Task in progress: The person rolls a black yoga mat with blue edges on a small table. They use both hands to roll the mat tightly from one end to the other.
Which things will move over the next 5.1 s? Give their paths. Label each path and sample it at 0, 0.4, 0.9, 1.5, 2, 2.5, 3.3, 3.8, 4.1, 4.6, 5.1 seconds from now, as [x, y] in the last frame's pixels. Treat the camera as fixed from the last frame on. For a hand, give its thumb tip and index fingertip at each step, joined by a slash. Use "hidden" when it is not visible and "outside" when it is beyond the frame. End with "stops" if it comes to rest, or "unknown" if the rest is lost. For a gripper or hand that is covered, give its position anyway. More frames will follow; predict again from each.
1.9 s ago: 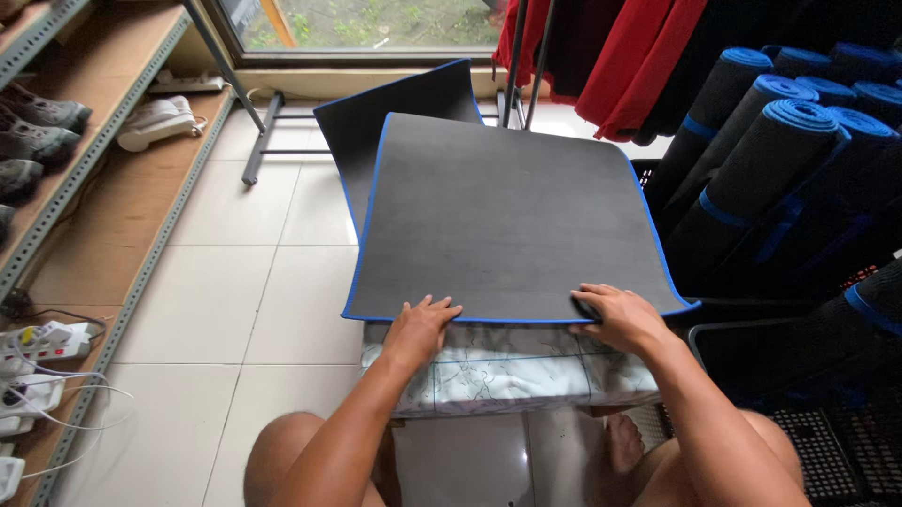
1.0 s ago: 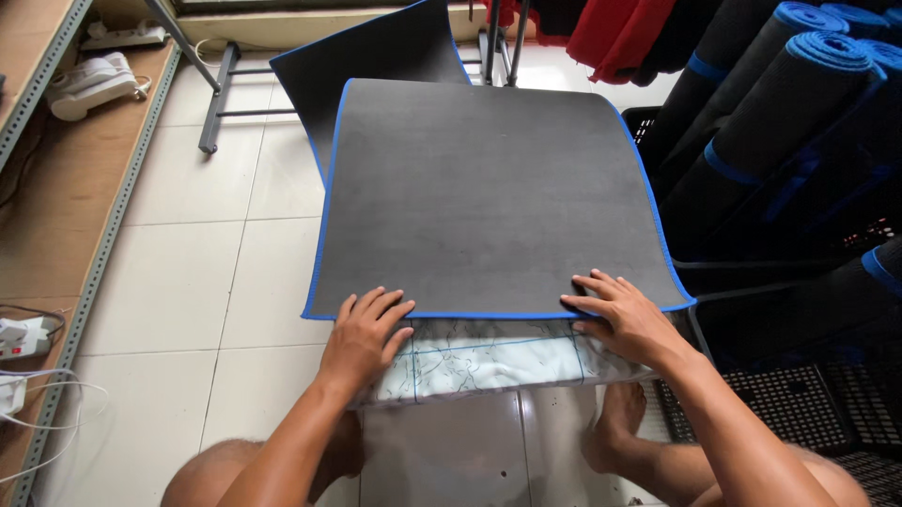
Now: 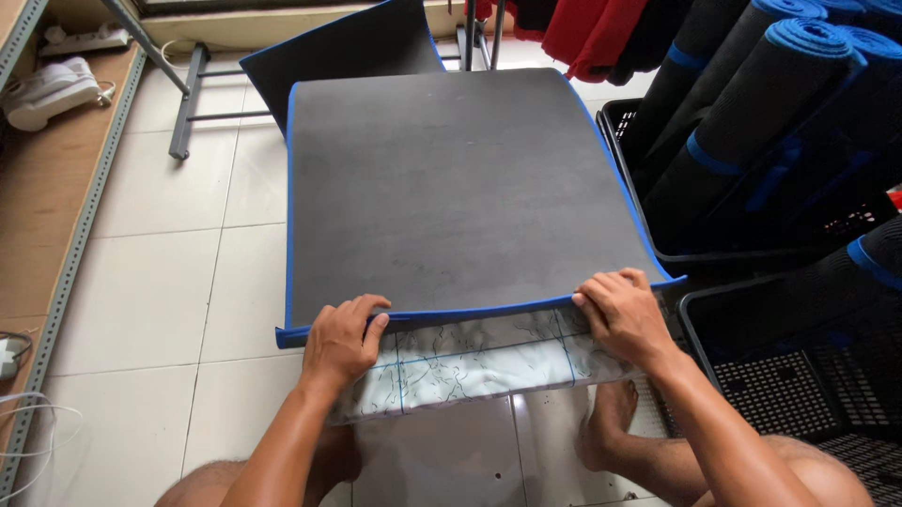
black yoga mat with blue edges: [454, 192] [467, 199] [455, 196] [465, 192] [464, 196] [457, 199] [457, 204] [460, 204] stops
left hand: [388, 316]/[386, 310] [382, 320]/[374, 329] [383, 318]/[375, 311] [376, 320]/[385, 298] [379, 317]/[385, 306] [389, 322]/[377, 316] [412, 339]/[419, 311] [425, 333]/[421, 322] [424, 333]/[421, 327] [457, 333]/[460, 320] [462, 327]/[461, 320]
right hand: [576, 295]/[583, 301] [576, 297]/[583, 300] [566, 310]/[571, 289] [567, 303]/[568, 288] [560, 306]/[563, 288] [564, 309]/[567, 296] [535, 315]/[542, 312] [532, 317]/[537, 311] [536, 329]/[532, 315] [532, 326]/[524, 316] [522, 327]/[529, 317]

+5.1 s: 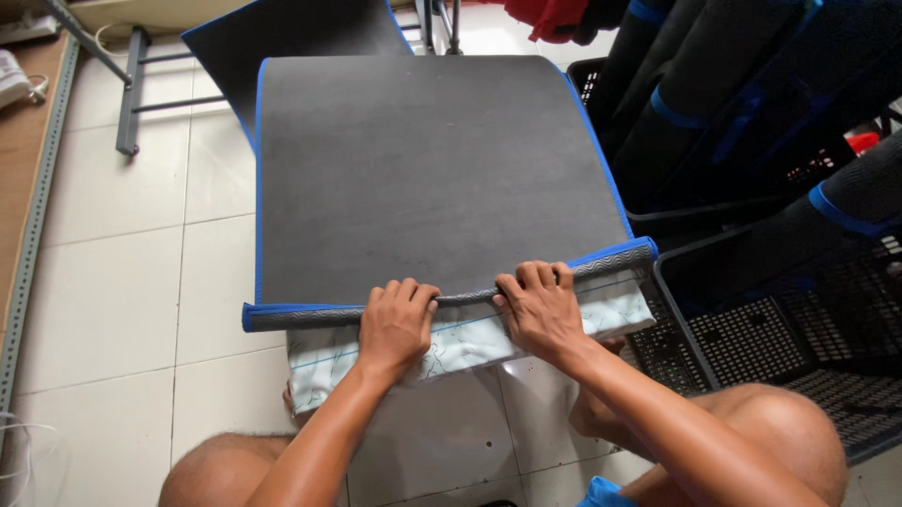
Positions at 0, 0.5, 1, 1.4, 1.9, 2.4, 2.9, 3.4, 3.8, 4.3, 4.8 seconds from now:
left hand: [436, 303]/[435, 296] [440, 295]/[433, 301] [441, 303]/[431, 309] [440, 304]/[428, 307] [441, 310]/[430, 316] [443, 309]/[428, 311] [430, 329]/[429, 313] [428, 321]/[427, 312] [428, 316]/[428, 312] [429, 316]/[420, 316] [396, 332]/[420, 309]
right hand: [497, 297]/[504, 287] [494, 294]/[519, 288] [491, 311]/[511, 291] [492, 305]/[512, 300] [493, 310]/[518, 307] [500, 310]/[519, 310] [514, 313]/[516, 307] stops

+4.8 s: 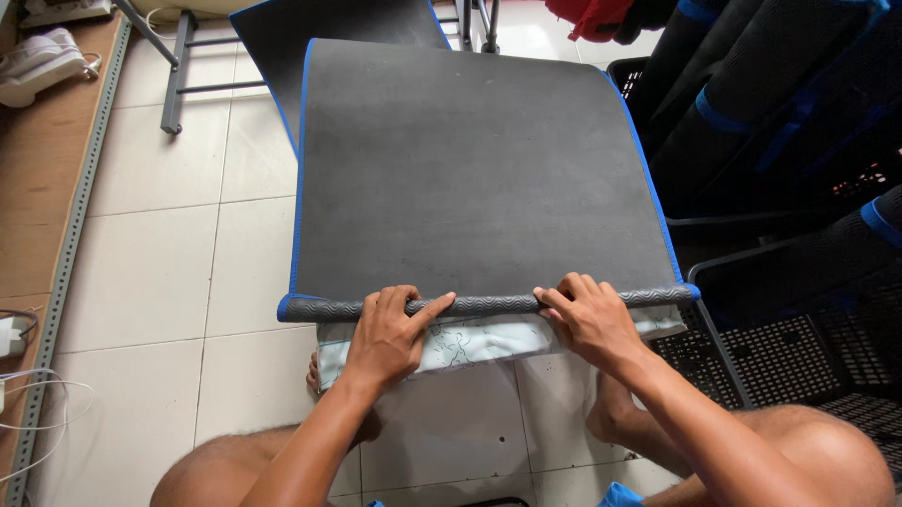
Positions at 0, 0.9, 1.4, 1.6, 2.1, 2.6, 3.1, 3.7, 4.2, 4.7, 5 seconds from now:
left hand: [423, 321]/[449, 300] [431, 312]/[428, 309] [426, 326]/[423, 319] [423, 316]/[430, 304] [421, 308]/[428, 299] [426, 298]/[424, 290] [425, 289]/[417, 290] [399, 295]/[414, 281] [405, 295]/[414, 281] [408, 314]/[404, 288] [405, 298]/[403, 285]
right hand: [546, 312]/[544, 300] [544, 310]/[537, 295] [546, 308]/[538, 292] [545, 304]/[546, 298] [541, 307]/[547, 295] [542, 297]/[546, 289] [541, 299]/[542, 283] [542, 300]/[541, 279] [555, 294]/[542, 276] [556, 293]/[544, 276] [554, 294]/[556, 282]

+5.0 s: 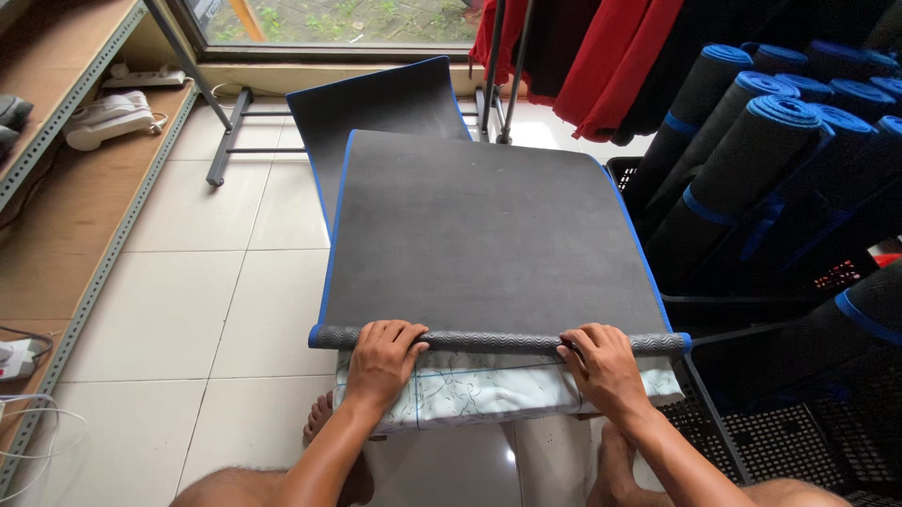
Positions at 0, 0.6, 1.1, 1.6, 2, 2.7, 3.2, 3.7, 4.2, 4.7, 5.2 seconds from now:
right hand: [560, 350]/[563, 340] [561, 346]/[563, 333] [562, 348]/[566, 335] [557, 348]/[565, 330] [559, 344]/[562, 330] [557, 344]/[563, 330] [549, 347]/[561, 332] [549, 343]/[558, 328] [548, 350]/[553, 331] [544, 339]/[554, 327] [545, 344]/[551, 326]

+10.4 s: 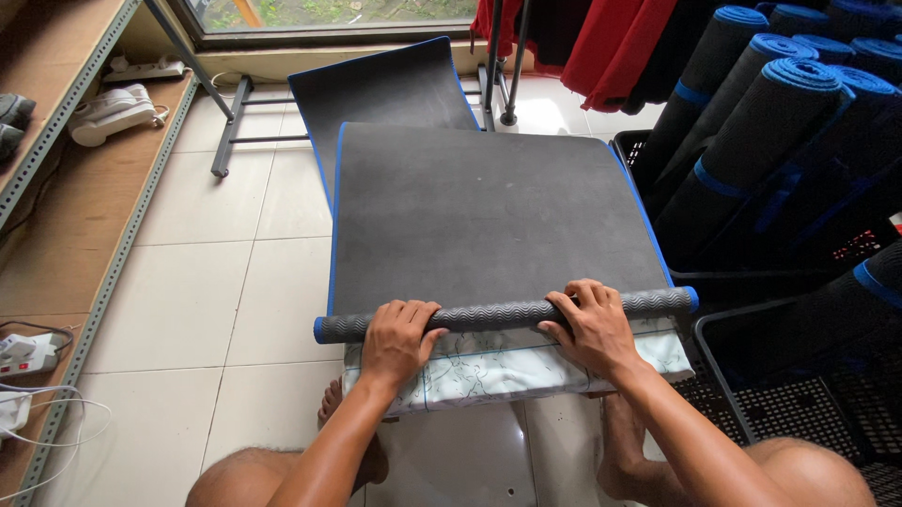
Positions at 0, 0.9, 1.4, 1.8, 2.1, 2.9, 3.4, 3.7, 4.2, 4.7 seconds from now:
left hand: [444, 330]/[435, 310] [447, 328]/[436, 311] [344, 313]/[320, 282] [340, 315]/[316, 303] [375, 312]/[347, 279] [451, 318]/[452, 300] [398, 304]/[395, 316] [351, 313]/[351, 294] [350, 311]/[327, 295] [357, 310]/[312, 305]
right hand: [542, 323]/[548, 299] [541, 330]/[547, 297] [543, 324]/[548, 301] [537, 322]/[546, 300] [536, 322]/[546, 300] [624, 279]/[632, 288] [645, 283]/[657, 290] [645, 282]/[656, 290] [642, 282]/[657, 288] [637, 281]/[656, 287]

